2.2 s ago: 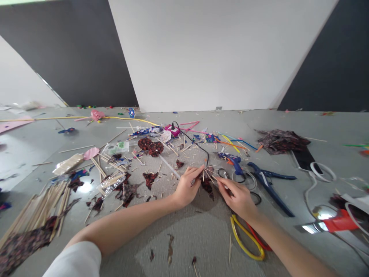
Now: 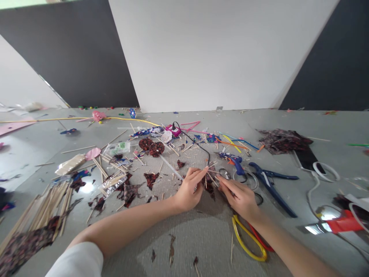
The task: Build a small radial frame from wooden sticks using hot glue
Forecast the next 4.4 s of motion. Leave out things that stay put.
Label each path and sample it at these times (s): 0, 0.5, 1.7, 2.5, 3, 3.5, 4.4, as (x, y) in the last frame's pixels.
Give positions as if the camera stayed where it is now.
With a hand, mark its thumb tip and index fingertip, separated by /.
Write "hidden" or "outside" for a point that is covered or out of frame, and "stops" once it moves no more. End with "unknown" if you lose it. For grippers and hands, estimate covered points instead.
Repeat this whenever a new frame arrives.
left hand: (201, 182)/(211, 167) (199, 182)/(208, 166) (198, 180)/(205, 163) (199, 182)/(205, 164) (201, 180)/(205, 166) (197, 172)/(201, 172) (198, 173)/(204, 170)

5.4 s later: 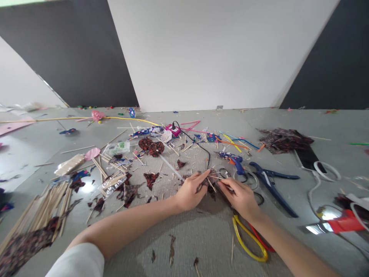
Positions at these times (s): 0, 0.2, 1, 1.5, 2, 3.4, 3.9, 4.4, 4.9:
thin wooden stick: (218, 179) (219, 180) (220, 181) (219, 185) (223, 185) (221, 185) (221, 186) stops
left hand: (205, 185)/(211, 170) (207, 187)/(213, 171) (208, 194)/(217, 172) (205, 183)/(209, 183) (210, 187)/(209, 191) (214, 187)/(212, 193) stops
right hand: (220, 184)/(219, 185) (221, 184)/(219, 183) (223, 184)/(221, 182) (222, 187)/(219, 186) (224, 186)/(224, 182) (218, 189)/(222, 198) (218, 189)/(223, 199) (218, 188)/(221, 196) (219, 187)/(222, 195)

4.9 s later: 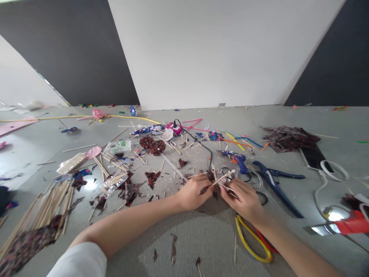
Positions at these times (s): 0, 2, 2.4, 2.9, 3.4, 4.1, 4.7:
dark patterned fabric disc on a radial stick frame: (215, 182) (206, 172) (202, 168) (207, 171) (207, 171) (207, 174) (210, 176)
left hand: (214, 187)/(213, 194) (205, 174)/(208, 178) (202, 170)/(203, 178) (204, 171)/(203, 180) (205, 173)/(204, 182) (206, 176)/(203, 183) (209, 179)/(206, 187)

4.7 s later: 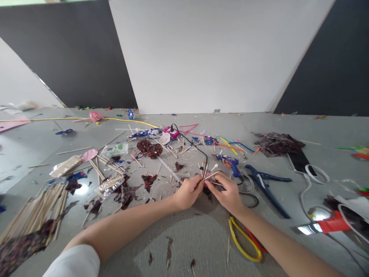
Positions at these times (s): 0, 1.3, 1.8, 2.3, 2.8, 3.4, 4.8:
right hand: (208, 181)/(209, 185) (214, 175)/(216, 179) (215, 176)/(217, 180) (211, 184)/(210, 185) (210, 187)/(207, 186) (208, 201)/(203, 192) (208, 187)/(208, 172)

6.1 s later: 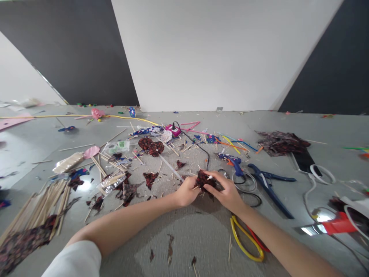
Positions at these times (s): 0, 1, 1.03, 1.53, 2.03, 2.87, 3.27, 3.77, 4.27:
dark patterned fabric disc on a radial stick frame: (206, 181) (206, 180) (206, 180) (206, 180) (203, 176) (200, 169) (197, 165) stops
blue hot glue gun: (233, 160) (233, 160) (233, 160) (233, 160) (227, 158) (238, 148) (228, 167) (227, 165) (225, 165)
left hand: (205, 186)/(202, 189) (204, 184)/(201, 188) (204, 184)/(201, 188) (203, 184)/(201, 187) (205, 176)/(197, 181) (201, 172)/(200, 176) (199, 170)/(200, 172) (199, 167)/(194, 171) (199, 166)/(194, 171)
right hand: (205, 185)/(203, 174) (205, 184)/(202, 173) (205, 184)/(202, 173) (206, 184)/(202, 172) (225, 164)/(225, 157) (237, 158)/(237, 156) (225, 177)/(226, 176) (219, 175)/(225, 178) (219, 175)/(223, 177)

